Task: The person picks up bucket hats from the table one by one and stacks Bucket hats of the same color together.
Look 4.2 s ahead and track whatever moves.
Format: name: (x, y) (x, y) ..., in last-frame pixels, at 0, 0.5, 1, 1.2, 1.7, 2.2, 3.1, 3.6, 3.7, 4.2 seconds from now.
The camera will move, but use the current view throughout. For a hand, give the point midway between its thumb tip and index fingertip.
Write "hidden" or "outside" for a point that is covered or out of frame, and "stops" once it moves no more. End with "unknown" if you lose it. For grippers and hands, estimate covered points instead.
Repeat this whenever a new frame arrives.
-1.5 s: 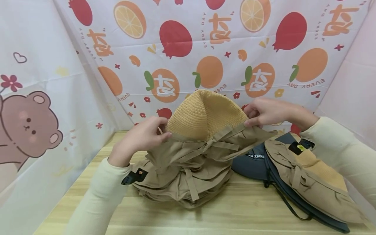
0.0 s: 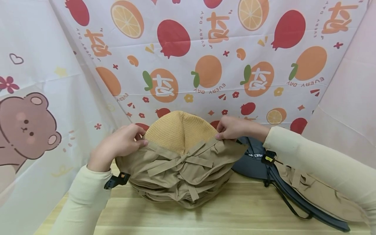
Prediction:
tan bucket hat with straw crown and bow: (182, 149) (181, 155) (181, 157) (181, 158) (182, 158) (181, 158) (183, 161) stops
left hand: (137, 144) (136, 150) (137, 153) (136, 155) (136, 157) (150, 142) (166, 151) stops
right hand: (209, 140) (208, 148) (208, 149) (208, 150) (207, 151) (191, 142) (192, 152) unknown

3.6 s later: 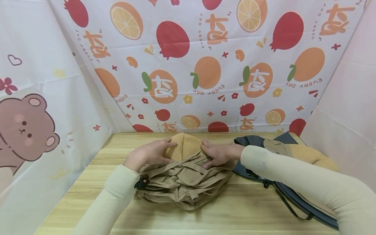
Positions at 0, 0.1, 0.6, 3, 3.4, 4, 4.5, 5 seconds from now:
tan bucket hat with straw crown and bow: (304, 156) (304, 156) (304, 156) (304, 156) (303, 155) (301, 153) (299, 152) (301, 137)

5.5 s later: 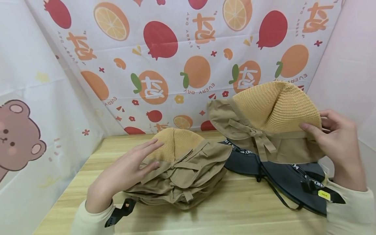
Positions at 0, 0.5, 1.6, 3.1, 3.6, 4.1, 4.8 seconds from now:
tan bucket hat with straw crown and bow: (271, 122) (254, 129) (203, 140) (173, 140) (170, 146) (170, 151) (173, 152)
left hand: (152, 154) (153, 152) (151, 146) (121, 136) (119, 139) (123, 145) (128, 151)
right hand: (295, 122) (284, 127) (226, 132) (205, 128) (197, 130) (194, 137) (195, 142)

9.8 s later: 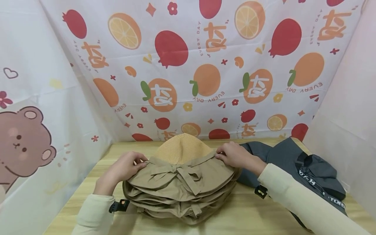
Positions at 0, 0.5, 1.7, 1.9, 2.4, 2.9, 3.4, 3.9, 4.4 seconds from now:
right hand: (207, 159) (207, 157) (209, 153) (210, 153) (220, 153) (230, 152) (240, 155) (246, 177) (249, 183)

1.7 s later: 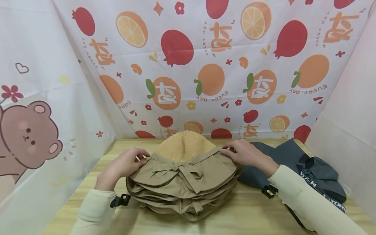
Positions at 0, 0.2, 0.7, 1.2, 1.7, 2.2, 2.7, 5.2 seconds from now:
left hand: (138, 160) (138, 161) (138, 161) (139, 160) (139, 159) (141, 158) (145, 157) (148, 158)
right hand: (212, 152) (213, 152) (223, 152) (232, 152) (242, 154) (247, 176) (250, 182) unknown

